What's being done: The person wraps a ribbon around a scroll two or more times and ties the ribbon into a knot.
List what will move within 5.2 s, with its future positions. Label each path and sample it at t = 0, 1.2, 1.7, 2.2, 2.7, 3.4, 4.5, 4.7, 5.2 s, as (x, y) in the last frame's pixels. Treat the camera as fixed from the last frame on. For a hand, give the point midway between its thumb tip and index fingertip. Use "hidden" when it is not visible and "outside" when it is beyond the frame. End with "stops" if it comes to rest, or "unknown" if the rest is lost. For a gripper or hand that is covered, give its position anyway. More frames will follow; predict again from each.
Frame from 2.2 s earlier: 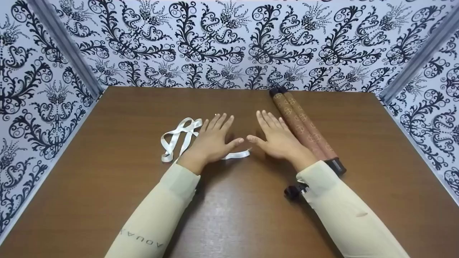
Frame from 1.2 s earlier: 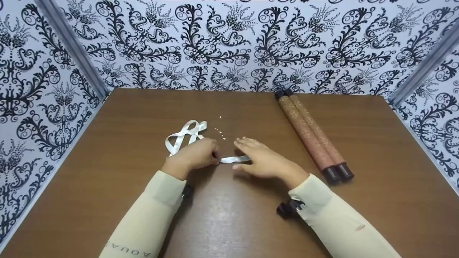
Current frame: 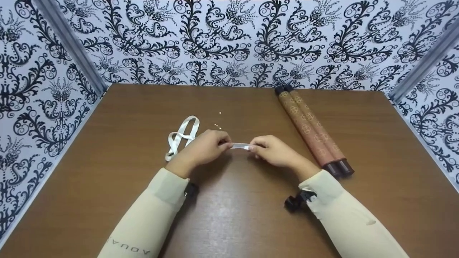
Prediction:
white satin ribbon: (191, 138) (222, 148) (218, 149) (214, 150) stops
left hand: (233, 148) (219, 153) (213, 153) (208, 155) stops
right hand: (250, 153) (294, 150) (301, 149) (303, 147) (305, 151) (304, 154) (309, 98) (306, 98) (300, 103)

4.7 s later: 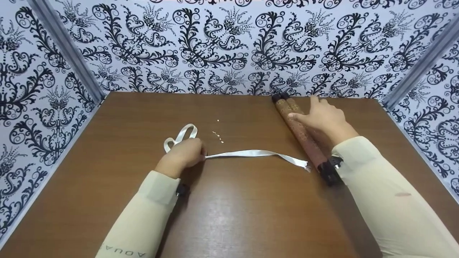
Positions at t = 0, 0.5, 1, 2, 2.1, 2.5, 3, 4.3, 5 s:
rolled gold and red scroll: (307, 137) (307, 137) (307, 137) (305, 136) (305, 136) (306, 136) (308, 134) (296, 133) (282, 140)
right hand: (303, 106) (297, 111) (297, 117) (299, 130) (299, 129) (299, 129) (301, 129) (291, 119) (277, 126)

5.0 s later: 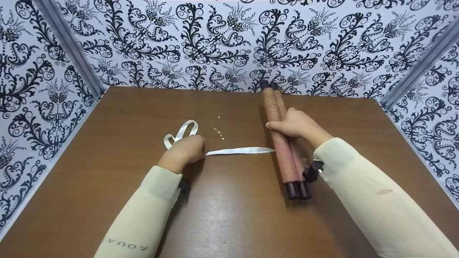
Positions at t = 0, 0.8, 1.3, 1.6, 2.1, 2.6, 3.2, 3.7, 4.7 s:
rolled gold and red scroll: (283, 138) (270, 151) (267, 153) stops
right hand: (279, 124) (264, 139) (263, 139) (262, 138) (261, 139) (261, 139) (270, 139) (282, 144) (284, 159)

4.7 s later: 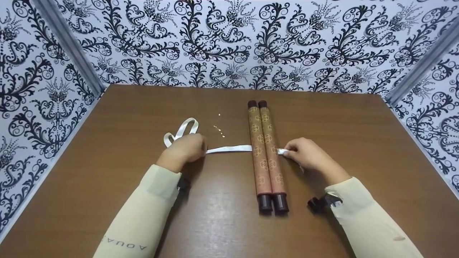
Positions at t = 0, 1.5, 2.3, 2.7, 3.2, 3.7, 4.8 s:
white satin ribbon: (212, 150) (221, 141) (225, 144) (226, 143) (227, 142) (228, 143) (231, 140)
left hand: (203, 155) (218, 140) (220, 145) (220, 144) (221, 143) stops
right hand: (285, 157) (298, 146) (313, 141) (320, 140) (327, 140) (326, 141) (281, 148)

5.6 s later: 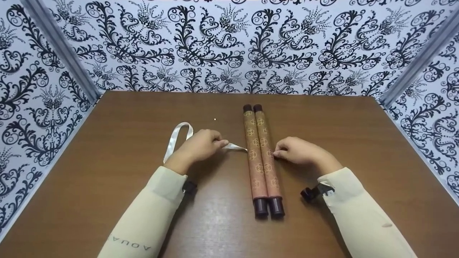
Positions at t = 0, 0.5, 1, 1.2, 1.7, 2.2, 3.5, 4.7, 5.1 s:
white satin ribbon: (234, 146) (236, 149) (237, 150) (238, 150) (240, 151) (242, 152) (244, 151) (247, 147) (273, 150)
left hand: (225, 147) (224, 150) (223, 147) (224, 148) (225, 146) (226, 145) (224, 130) (246, 130) (271, 128)
right hand: (278, 158) (285, 155) (297, 145) (302, 140) (318, 128) (326, 124) (332, 134) (285, 154) (285, 153)

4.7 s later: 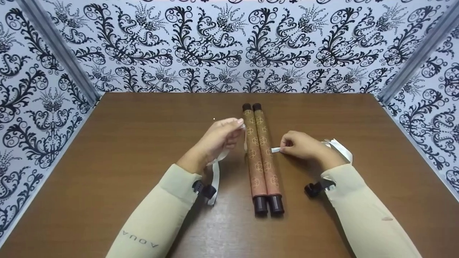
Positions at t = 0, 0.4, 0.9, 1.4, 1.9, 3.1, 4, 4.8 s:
white satin ribbon: (246, 145) (272, 148) (272, 148) (273, 146) (269, 135) (263, 124) (265, 129) (265, 131)
left hand: (245, 128) (269, 126) (269, 132) stops
right hand: (284, 152) (284, 151) (282, 153) (284, 151) (278, 151) (262, 113) (264, 116) (266, 142)

